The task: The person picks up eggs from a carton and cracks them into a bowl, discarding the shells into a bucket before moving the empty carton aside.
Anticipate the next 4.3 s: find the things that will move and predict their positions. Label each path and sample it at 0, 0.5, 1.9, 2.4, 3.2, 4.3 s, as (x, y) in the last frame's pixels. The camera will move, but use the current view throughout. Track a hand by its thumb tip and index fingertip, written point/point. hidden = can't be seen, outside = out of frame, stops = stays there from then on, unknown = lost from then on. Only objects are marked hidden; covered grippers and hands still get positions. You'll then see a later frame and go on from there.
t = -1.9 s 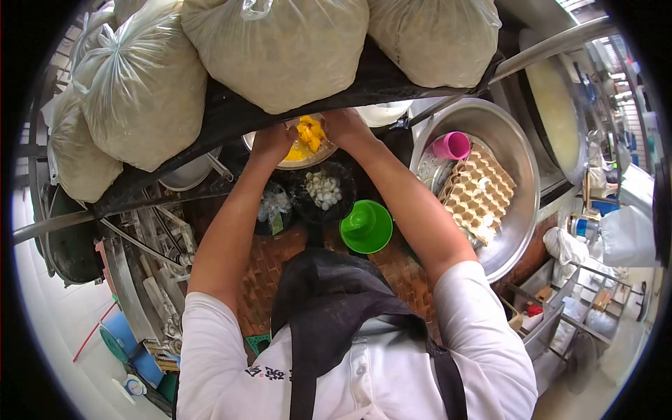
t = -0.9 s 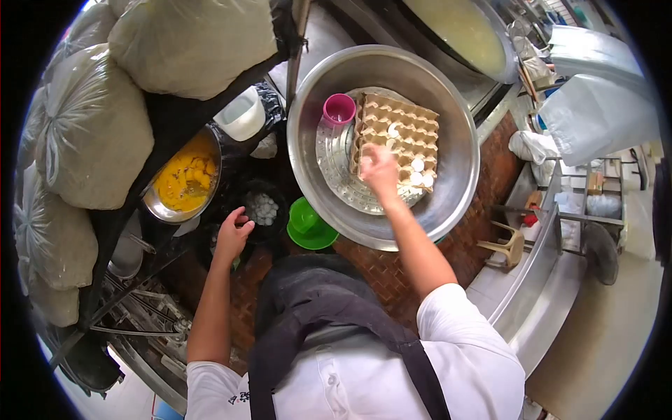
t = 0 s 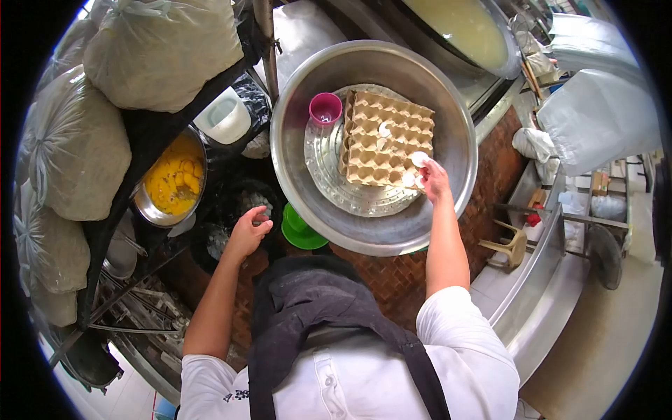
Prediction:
white egg: (419, 160) (264, 175) (129, 168) (167, 192) (157, 191) (203, 220)
left hand: (270, 223)/(265, 209) (256, 184)/(256, 162) (133, 214)/(145, 193) (150, 219)/(152, 196) (158, 197)/(155, 189) (199, 231)/(186, 210)
right hand: (425, 162)/(421, 158) (272, 184)/(264, 165) (135, 179)/(118, 147) (161, 178)/(161, 176) (156, 202)/(153, 187) (207, 227)/(196, 192)

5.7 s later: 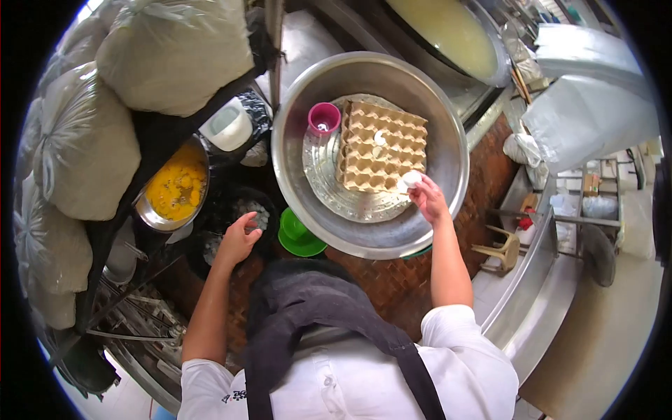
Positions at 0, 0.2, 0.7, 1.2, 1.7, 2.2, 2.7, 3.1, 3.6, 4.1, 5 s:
white egg: (412, 180) (321, 173) (57, 220) (110, 243) (117, 232) (121, 224) (138, 230) (153, 236) hidden hidden hidden
white egg: (402, 186) (402, 186) (402, 186) (402, 186) (402, 186) (402, 186) (402, 186) (402, 186) (402, 186) (406, 184) (151, 151)
left hand: (259, 231)/(254, 214) (255, 229)/(250, 211) (218, 227)/(214, 209) (173, 212)/(172, 192) (168, 207)/(163, 195) (163, 198)/(160, 194) (159, 194)/(154, 190) (190, 228)/(178, 209) (220, 239)/(211, 222) (243, 238)/(236, 219) (231, 238)/(224, 219)
right hand: (417, 183)/(413, 172) (339, 180)/(336, 160) (155, 164)/(140, 135) (170, 199)/(172, 189) (172, 209)/(170, 188) (170, 205)/(168, 188) (169, 187)/(160, 174) (201, 227)/(186, 197) (362, 178)/(364, 168) (403, 183)/(414, 177) (161, 162)/(147, 129)

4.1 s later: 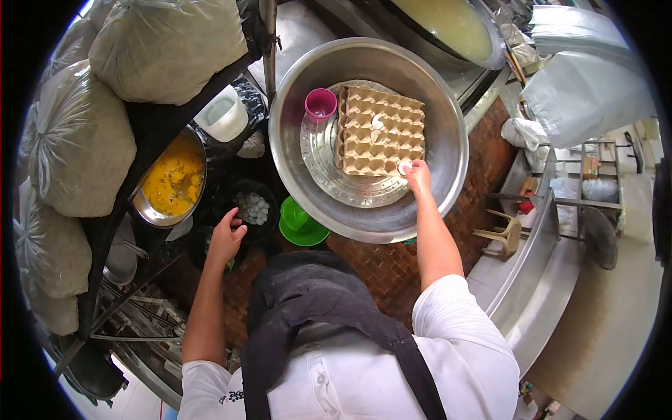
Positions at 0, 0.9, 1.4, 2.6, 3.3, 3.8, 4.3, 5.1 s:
white egg: (405, 167) (147, 139) (184, 198) hidden (172, 200) hidden hidden hidden
left hand: (244, 227)/(235, 209) (231, 228)/(223, 209) (177, 210)/(174, 189) (152, 182)/(142, 176) (169, 210)/(151, 196) (227, 223)/(215, 208) (334, 181)/(322, 165) (363, 167)/(341, 147)
right hand: (403, 166)/(413, 160) (157, 150)/(142, 117) (181, 189)/(175, 196) (154, 188)/(147, 180) (182, 206)/(180, 177) (277, 179)/(278, 163) (422, 162)/(433, 159) (425, 156)/(418, 155)

